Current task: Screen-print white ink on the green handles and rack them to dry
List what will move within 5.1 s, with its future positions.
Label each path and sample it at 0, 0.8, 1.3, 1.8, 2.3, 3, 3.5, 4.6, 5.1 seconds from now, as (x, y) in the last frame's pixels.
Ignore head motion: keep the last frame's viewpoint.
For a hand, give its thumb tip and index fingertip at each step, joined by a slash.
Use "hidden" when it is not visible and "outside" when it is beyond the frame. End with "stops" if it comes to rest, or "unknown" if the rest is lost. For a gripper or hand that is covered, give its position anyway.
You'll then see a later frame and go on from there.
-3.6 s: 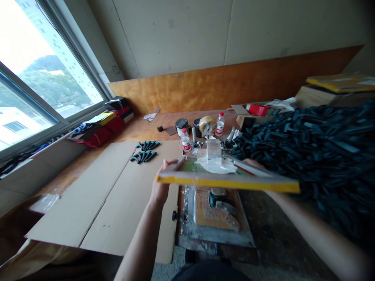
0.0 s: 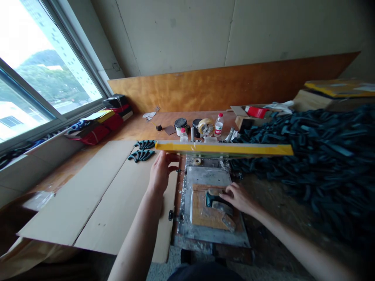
screen printing frame with green mesh: (218, 151) (213, 145) (213, 145) (212, 202) (208, 202) (210, 204) (218, 144) stops
small squeegee: (211, 140) (211, 140) (211, 140) (211, 140) (215, 205) (211, 173) hidden (206, 139) (206, 139)
green handle: (216, 200) (145, 203) (150, 207) stops
left hand: (165, 149)/(173, 152) (152, 205)/(152, 206) unknown
right hand: (224, 189)/(230, 191) (261, 169)/(257, 167) (226, 195)/(216, 191) unknown

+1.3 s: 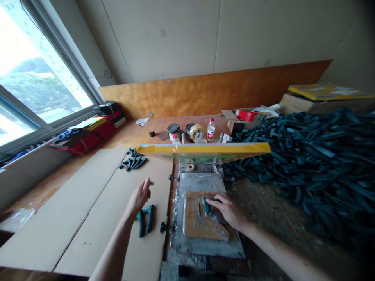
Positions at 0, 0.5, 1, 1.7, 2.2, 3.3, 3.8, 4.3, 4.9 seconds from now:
screen printing frame with green mesh: (203, 152) (203, 212) (201, 212) (202, 214) (205, 152) (201, 152) (201, 152) (203, 204) (201, 212)
small squeegee: (201, 145) (201, 145) (208, 215) (203, 179) hidden (198, 144) (198, 144) (198, 144) (209, 219)
green handle: (208, 205) hidden hidden hidden (208, 208) hidden hidden (128, 229) (128, 229)

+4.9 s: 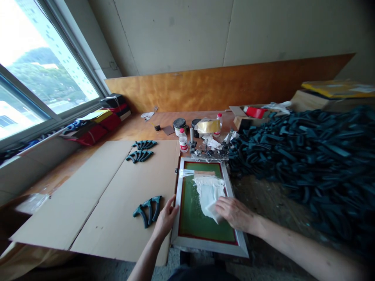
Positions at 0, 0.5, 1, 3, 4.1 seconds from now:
screen printing frame with green mesh: (208, 204) (209, 205) (217, 162) (211, 200) (209, 205)
small squeegee: (215, 211) (216, 203) (211, 148) (211, 148) (210, 182)
left hand: (177, 205)/(175, 196) (178, 204)/(175, 196) (164, 155)/(173, 157) (168, 190)/(175, 189) (177, 204)/(174, 196)
right hand: (223, 209)/(219, 212) (216, 206)/(213, 205) (231, 175)/(234, 177) (236, 181)/(231, 177) (211, 189)/(205, 180)

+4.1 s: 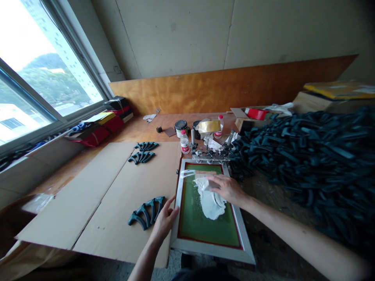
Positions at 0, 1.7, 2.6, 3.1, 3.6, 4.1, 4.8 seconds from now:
screen printing frame with green mesh: (210, 208) (211, 152) (211, 206) (209, 206) (209, 206) (221, 172) (216, 148)
small squeegee: (211, 183) (208, 141) (208, 141) (216, 211) (219, 207) (213, 148) (213, 148)
green handle: hidden hidden hidden hidden hidden (216, 202) (165, 217)
left hand: (178, 205)/(175, 197) (138, 217)/(135, 232) (173, 197)/(175, 192) (177, 206)/(175, 199) (178, 206)/(174, 199) (163, 160)/(173, 164) (168, 214)/(172, 222)
right hand: (212, 190)/(206, 181) (248, 174)/(250, 173) (236, 180)/(232, 173) (221, 207)/(218, 211) (218, 208)/(215, 207) (232, 176)/(235, 179) (195, 228)/(192, 219)

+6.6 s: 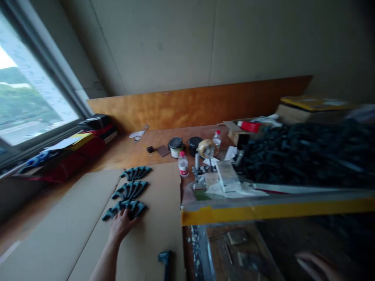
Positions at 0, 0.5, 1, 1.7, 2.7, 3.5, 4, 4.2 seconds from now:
screen printing frame with green mesh: (264, 199) (264, 199) (264, 199) (264, 199) (272, 280) (239, 263) (251, 278) (269, 262)
small squeegee: (227, 176) (227, 176) (227, 176) (227, 176) (227, 176) outside (284, 264) (299, 263)
green handle: (141, 208) (141, 216) stops
green handle: (134, 208) (134, 215) stops
green handle: (127, 206) (128, 215) stops
green handle: (119, 208) (121, 216) stops
green handle: hidden hidden (299, 201) (281, 250) hidden hidden hidden hidden
left hand: (137, 217)/(132, 210) (165, 239)/(159, 222) unknown

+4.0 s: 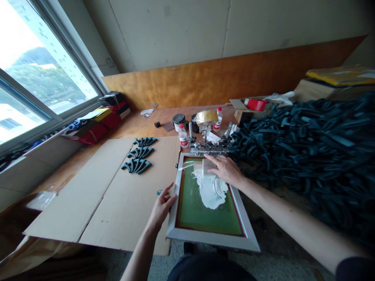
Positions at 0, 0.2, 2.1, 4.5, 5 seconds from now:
screen printing frame with green mesh: (209, 197) (214, 179) (210, 196) (220, 139) (220, 139)
small squeegee: (209, 166) (208, 156) (208, 156) hidden hidden
green handle: hidden hidden hidden (254, 175) (211, 194)
left hand: (176, 193)/(173, 185) (163, 167)/(172, 170) (171, 183)/(176, 183) unknown
right hand: (211, 169)/(206, 156) (233, 151)/(232, 147) (237, 180)/(230, 175) (258, 173)/(253, 170) (218, 195)/(209, 189)

